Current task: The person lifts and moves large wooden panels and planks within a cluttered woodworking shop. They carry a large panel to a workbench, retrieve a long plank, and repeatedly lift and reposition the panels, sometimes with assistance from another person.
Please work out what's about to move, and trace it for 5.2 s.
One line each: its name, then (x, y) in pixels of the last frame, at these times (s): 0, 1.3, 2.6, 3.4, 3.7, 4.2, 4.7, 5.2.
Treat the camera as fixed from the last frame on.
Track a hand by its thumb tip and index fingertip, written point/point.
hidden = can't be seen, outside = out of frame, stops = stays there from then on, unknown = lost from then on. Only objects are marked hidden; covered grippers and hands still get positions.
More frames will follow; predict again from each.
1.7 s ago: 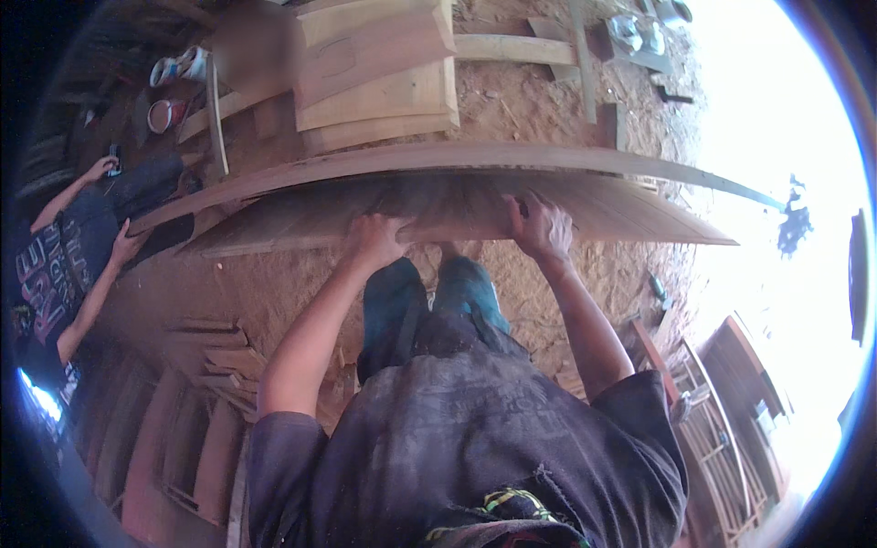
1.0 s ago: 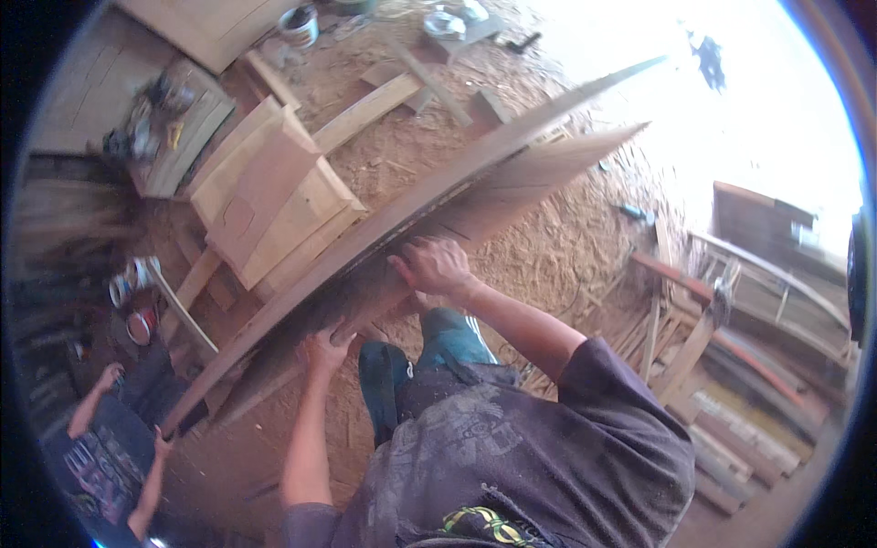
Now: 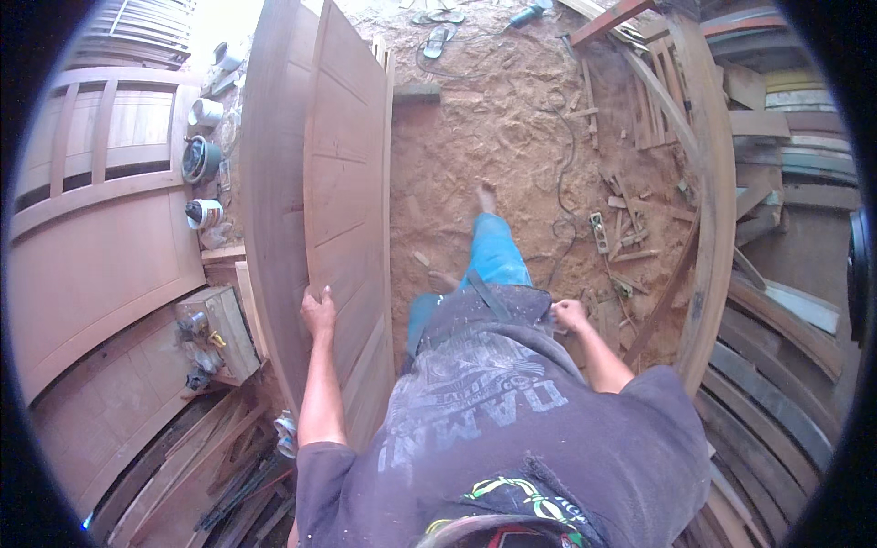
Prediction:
large wooden door panel: (349, 219) (366, 173) (396, 159) (367, 171) (353, 145) (353, 187) (362, 270) (345, 321)
hatchet: (301, 46) (301, 46) (305, 52) outside outside outside (323, 180) (315, 154)
left hand: (327, 287)/(315, 283) (344, 200)/(329, 205) (438, 95)/(439, 130) (387, 107)/(385, 143) (359, 87)/(347, 115) (313, 55)/(313, 91) (326, 58)/(325, 73) (400, 218)/(396, 226)
right hand: (549, 306)/(551, 311) outside (314, 43)/(312, 46) outside outside (250, 4)/(240, 10) (333, 146)/(312, 162) (321, 127)/(303, 137)

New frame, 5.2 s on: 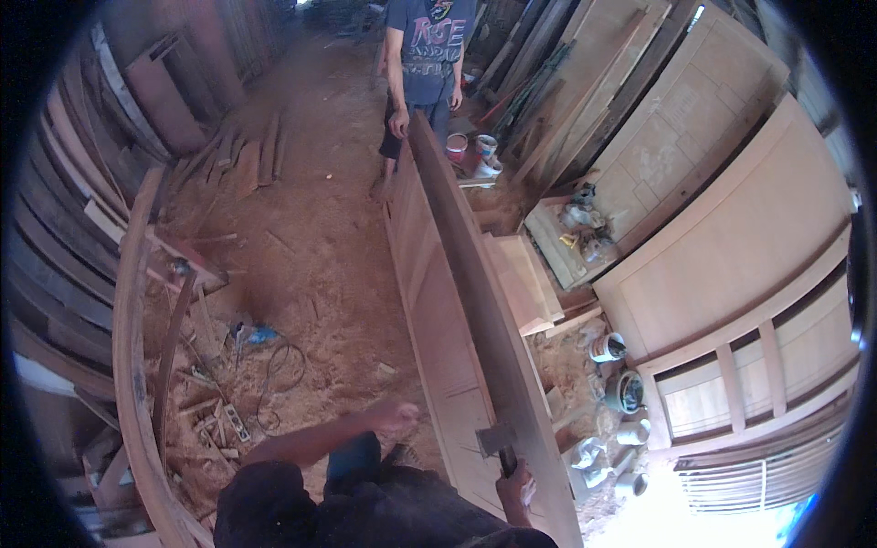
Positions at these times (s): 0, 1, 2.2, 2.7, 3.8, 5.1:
large wooden door panel: (441, 322) (425, 298) (421, 250) (424, 250) (434, 230) (488, 277)
hatchet: (503, 451) (498, 425) (437, 184) (435, 191) (345, 214) (410, 287)
left hand: (414, 422)/(416, 412) (433, 283)/(438, 275) (411, 225)/(420, 224) (417, 221)/(425, 220) (433, 192)/(448, 192) (447, 171)/(467, 168)
right hand: (504, 473)/(517, 462) (492, 506)/(511, 502) (415, 249)/(419, 266) (423, 235)/(424, 249) (347, 209)/(342, 217) (407, 275)/(405, 279)

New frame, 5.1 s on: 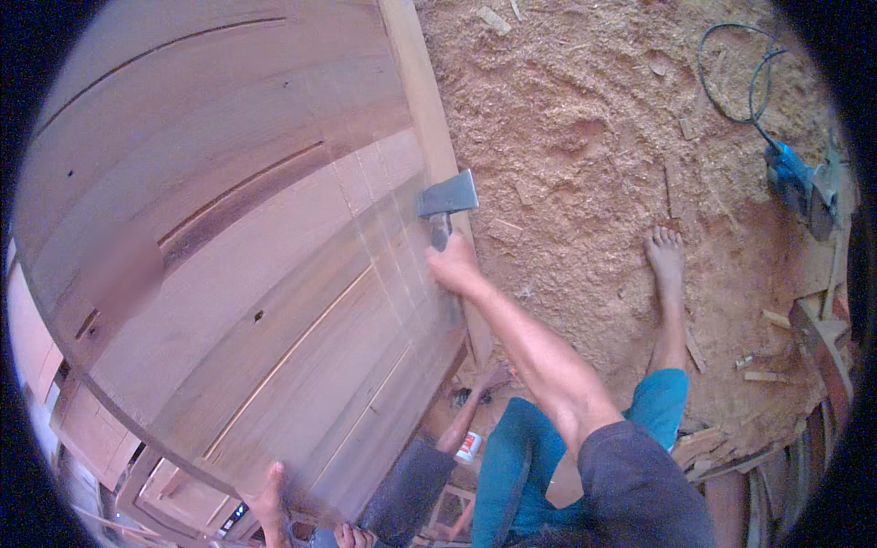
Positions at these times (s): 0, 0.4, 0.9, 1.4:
large wooden door panel: (247, 233) (247, 259) (252, 296) (222, 330)
hatchet: (441, 216) (575, 287) (740, 341) (756, 322)
left hand: (275, 466)/(248, 453) (294, 466)/(281, 457) (328, 431)/(317, 412) (312, 423)/(308, 403)
right hand: (430, 246)/(443, 236) (556, 308)/(560, 307) (705, 358)/(708, 343) (741, 366)/(757, 306)

